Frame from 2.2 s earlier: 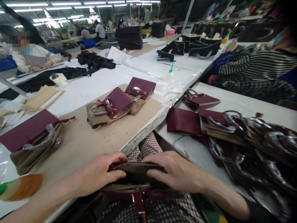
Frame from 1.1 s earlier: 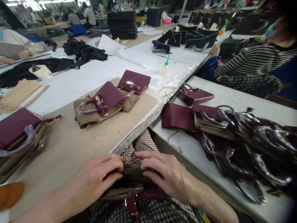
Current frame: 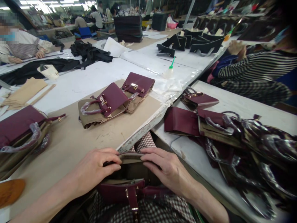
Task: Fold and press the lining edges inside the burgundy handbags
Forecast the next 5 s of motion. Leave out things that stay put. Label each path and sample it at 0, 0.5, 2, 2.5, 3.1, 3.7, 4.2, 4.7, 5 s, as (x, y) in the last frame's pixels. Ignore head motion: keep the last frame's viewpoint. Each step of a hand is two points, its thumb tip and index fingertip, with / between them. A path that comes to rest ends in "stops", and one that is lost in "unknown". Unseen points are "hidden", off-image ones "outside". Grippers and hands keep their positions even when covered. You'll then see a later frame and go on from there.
burgundy handbag with olive lining: (131, 185) (132, 181) (137, 185) (134, 184) (132, 185) (131, 186) (129, 187) (130, 184) (131, 185)
left hand: (121, 165)/(123, 169) (123, 164)/(121, 163) (137, 162)/(144, 164) (132, 165)/(136, 169) (129, 166)/(134, 171) (129, 166)/(135, 172) (127, 168)/(129, 172) (128, 154)/(136, 161) (130, 160)/(137, 165)
right hand: (148, 163)/(141, 160) (149, 159)/(143, 160) (155, 166)/(147, 161) (147, 163)/(142, 160) (144, 161)/(140, 160) (144, 162)/(139, 159) (142, 162)/(139, 163) (145, 164)/(141, 167) (148, 164)/(142, 168)

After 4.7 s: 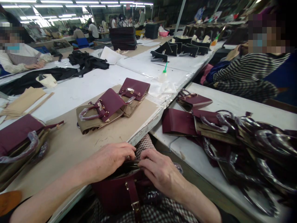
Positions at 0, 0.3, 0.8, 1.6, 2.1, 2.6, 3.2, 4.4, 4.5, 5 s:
burgundy handbag with olive lining: (129, 186) (130, 187) (132, 190) (134, 188) (134, 189) (134, 187) (139, 192) (140, 192) (139, 191) (135, 192)
left hand: (126, 156)/(134, 163) (128, 162)/(135, 167) (130, 163)/(135, 167) (134, 164)/(140, 164) (144, 166)/(142, 167) (143, 167)/(141, 170) (140, 166)/(137, 172) (136, 168)/(136, 172) (131, 166)/(133, 171) (128, 167)/(130, 171)
right hand: (143, 165)/(139, 169) (146, 166)/(141, 170) (146, 169)/(143, 173) (149, 170)/(145, 171) (149, 168)/(146, 169) (149, 169)/(146, 169) (146, 166)/(148, 168) (147, 162)/(148, 169) (147, 162)/(149, 170) (145, 161)/(148, 169)

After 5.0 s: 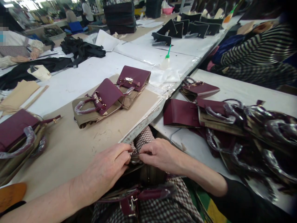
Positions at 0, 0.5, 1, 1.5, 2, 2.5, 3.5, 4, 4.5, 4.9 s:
burgundy handbag with olive lining: (132, 188) (133, 184) (134, 187) (136, 192) (136, 192) (132, 185) (128, 181) (123, 181) (121, 187) (121, 188)
left hand: (126, 162)/(128, 166) (129, 158)/(130, 162) (130, 162)/(129, 169) (133, 167)/(134, 172) (131, 168)/(133, 173) (122, 161)/(128, 167) (116, 158)/(115, 157) (120, 160)/(120, 159) (121, 158)/(119, 159) (122, 161)/(119, 163)
right hand: (144, 156)/(147, 163) (143, 155)/(147, 162) (143, 155)/(145, 161) (143, 155)/(146, 162) (143, 155)/(146, 163) (139, 150)/(135, 153) (142, 161)/(140, 163) (137, 161)/(132, 158) (132, 183)/(129, 174) (127, 163)/(130, 164)

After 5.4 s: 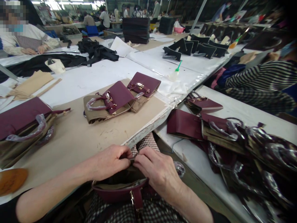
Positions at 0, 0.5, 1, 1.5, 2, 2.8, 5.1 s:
burgundy handbag with olive lining: (128, 185) (128, 187) (128, 187) (130, 185) (135, 187) (147, 185) hidden
left hand: (129, 162)/(130, 165) (130, 161)/(129, 164) (129, 161)/(129, 165) (127, 155)/(127, 158) (135, 168)/(144, 173) (146, 163)/(143, 169) unknown
right hand: (137, 164)/(137, 166) (137, 161)/(138, 167) (140, 162)/(139, 165) (146, 171)/(145, 176) (146, 167)/(143, 171) (148, 153)/(152, 157) unknown

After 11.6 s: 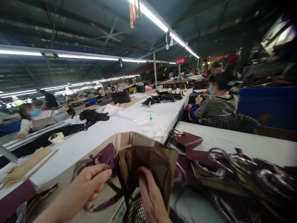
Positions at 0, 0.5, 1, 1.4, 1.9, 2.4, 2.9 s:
burgundy handbag with olive lining: (139, 173) outside outside outside outside outside outside
left hand: (112, 169)/(112, 175) outside outside outside outside outside outside
right hand: (138, 179)/(135, 172) outside outside outside outside outside outside

